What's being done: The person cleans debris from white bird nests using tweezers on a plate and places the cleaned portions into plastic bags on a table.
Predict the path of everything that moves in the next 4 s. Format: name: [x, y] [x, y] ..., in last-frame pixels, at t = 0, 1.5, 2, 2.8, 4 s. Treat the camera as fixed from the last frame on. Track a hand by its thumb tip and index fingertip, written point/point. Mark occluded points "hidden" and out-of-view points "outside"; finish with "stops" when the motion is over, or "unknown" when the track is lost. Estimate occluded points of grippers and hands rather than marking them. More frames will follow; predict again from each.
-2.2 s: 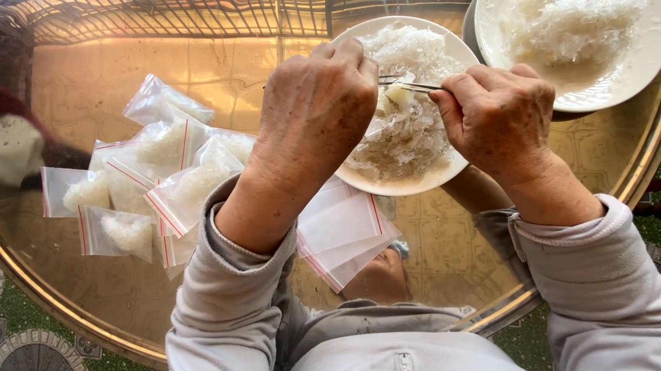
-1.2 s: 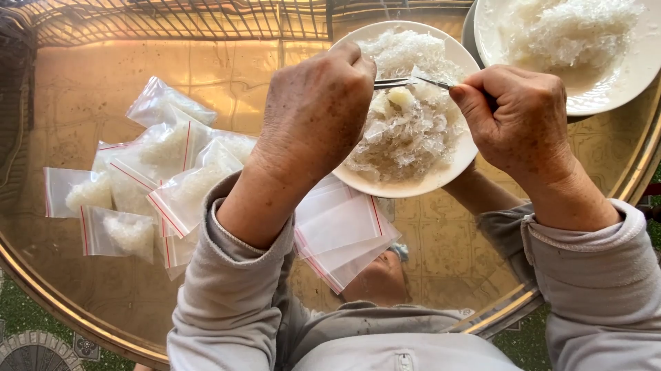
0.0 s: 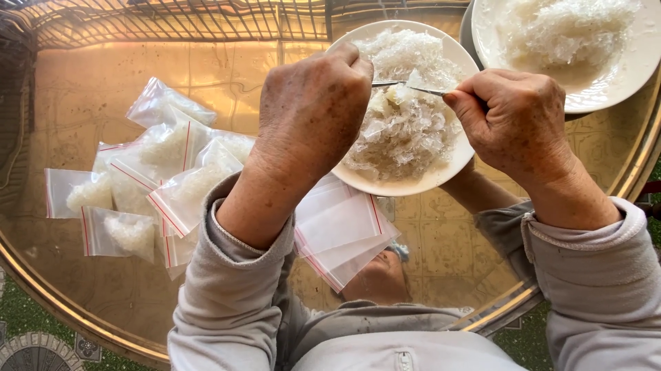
metal tweezers: [382, 83] [374, 72] [368, 86] [387, 95] [402, 101]
metal tweezers: [431, 92] [426, 96] [435, 101] [430, 106] [426, 111]
left hand: [329, 84]/[344, 93] [320, 73]/[334, 89] [311, 90]/[328, 100] [341, 84]/[345, 104] [350, 93]/[365, 116]
right hand: [447, 89]/[466, 103] [444, 95]/[457, 108] [451, 104]/[462, 111] [445, 102]/[463, 113] [440, 103]/[467, 118]

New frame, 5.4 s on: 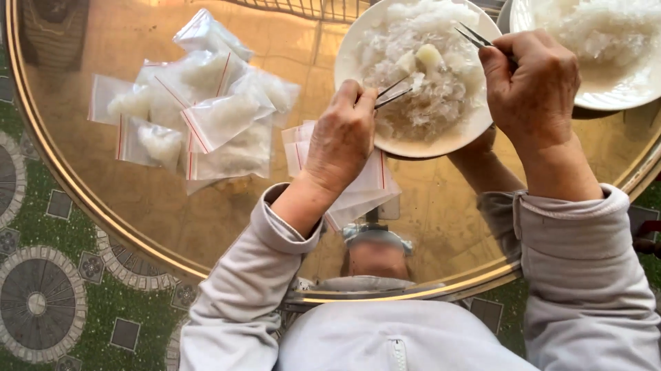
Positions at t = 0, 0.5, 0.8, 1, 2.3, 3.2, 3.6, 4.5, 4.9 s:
metal tweezers: [388, 96] [382, 93] [375, 95] [370, 100] [328, 131] [336, 134] [339, 137] [348, 122] [355, 122]
metal tweezers: [476, 38] hidden hidden hidden [393, 118] [391, 123] [379, 121] [409, 103] [412, 102]
left hand: [361, 107]/[373, 98] [353, 109]/[362, 101] [353, 112]/[356, 104] [340, 114]/[351, 102] [305, 142]/[312, 136] [309, 144]/[318, 143] [317, 146]/[322, 143] [328, 142]/[332, 134] [333, 141]/[335, 133]

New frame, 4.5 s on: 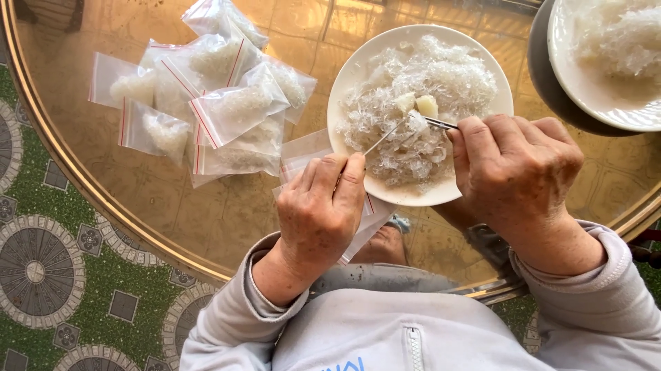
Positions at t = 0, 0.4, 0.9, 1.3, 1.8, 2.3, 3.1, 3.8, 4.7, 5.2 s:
metal tweezers: [442, 124] [444, 122] [440, 127] [444, 123] [445, 125] [448, 120] [446, 126] [436, 135] [436, 120] [451, 135]
left hand: [355, 161]/[360, 153] [360, 159]/[363, 152] [363, 158]/[364, 150] [349, 153]/[355, 146] [356, 155]/[363, 150] [357, 157]/[365, 152] [358, 156]/[360, 149] [348, 154]/[360, 146] [360, 160]/[361, 158] [359, 147]/[364, 145]
right hand: [457, 124]/[467, 130] [457, 122]/[470, 127] [455, 127]/[464, 133] [464, 122]/[473, 129] [457, 127]/[467, 126] [465, 116]/[480, 131] [466, 124]/[477, 138] [456, 130]/[471, 147] [444, 115]/[461, 124] [450, 130]/[465, 119]

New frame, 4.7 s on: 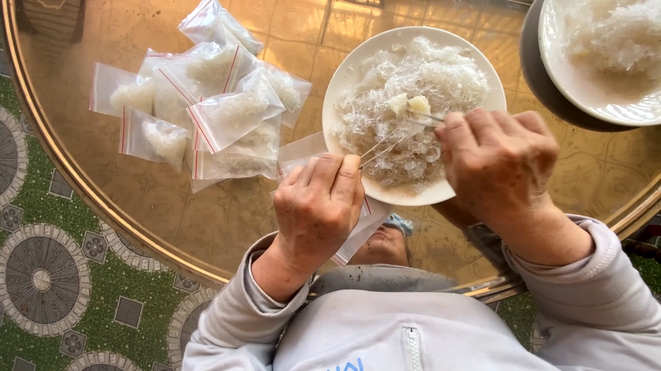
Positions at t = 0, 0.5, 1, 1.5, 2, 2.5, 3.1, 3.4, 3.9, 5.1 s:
metal tweezers: [375, 154] [372, 138] [365, 142] [360, 126] [366, 130] [366, 136] [373, 143] [371, 145] [368, 137] [377, 144]
metal tweezers: [429, 120] [443, 134] [485, 104] [417, 114] [438, 108] [445, 111] [439, 120] [435, 125] [456, 116] [442, 126]
left hand: [352, 161]/[354, 159] [352, 149]/[357, 146] [341, 150]/[347, 137] [329, 148]/[335, 129] [332, 150]/[341, 130] [345, 155]/[350, 138] [354, 159]/[364, 147] [354, 159]/[363, 152] [348, 154]/[355, 150] [349, 160]/[359, 145]
right hand: [436, 115]/[453, 123] [442, 129]/[457, 119] [486, 104]/[503, 97] [448, 104]/[454, 131] [452, 102]/[464, 110] [465, 110]/[472, 117] [457, 118]/[462, 124] [454, 123]/[459, 128] [477, 113]/[481, 121] [459, 121]/[471, 128]

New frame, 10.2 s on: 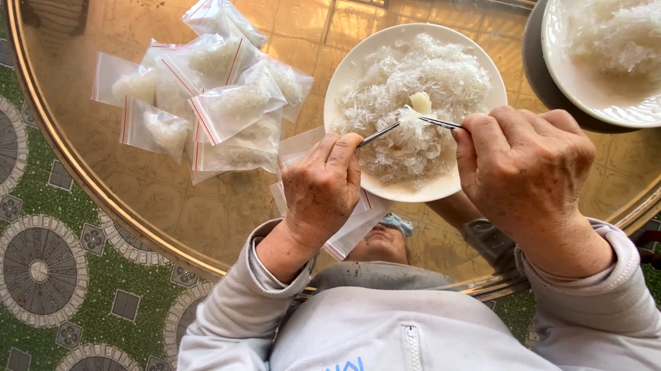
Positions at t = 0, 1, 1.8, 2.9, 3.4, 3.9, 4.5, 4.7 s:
metal tweezers: [442, 124] [443, 137] [429, 129] [457, 118] [459, 106] [439, 131] [459, 108] [451, 118]
left hand: [348, 151]/[358, 137] [339, 148]/[350, 132] [345, 148]/[337, 134] [346, 141]/[350, 129] [348, 151]/[359, 147] [349, 153]/[359, 147] [357, 153]/[354, 138] [355, 149]/[357, 135]
right hand: [464, 118]/[475, 133] [459, 136]/[482, 152] [462, 120]/[467, 150] [472, 119]/[492, 131] [474, 108]/[488, 114] [464, 123]/[479, 153] [478, 104]/[488, 116] [468, 114]/[476, 124]

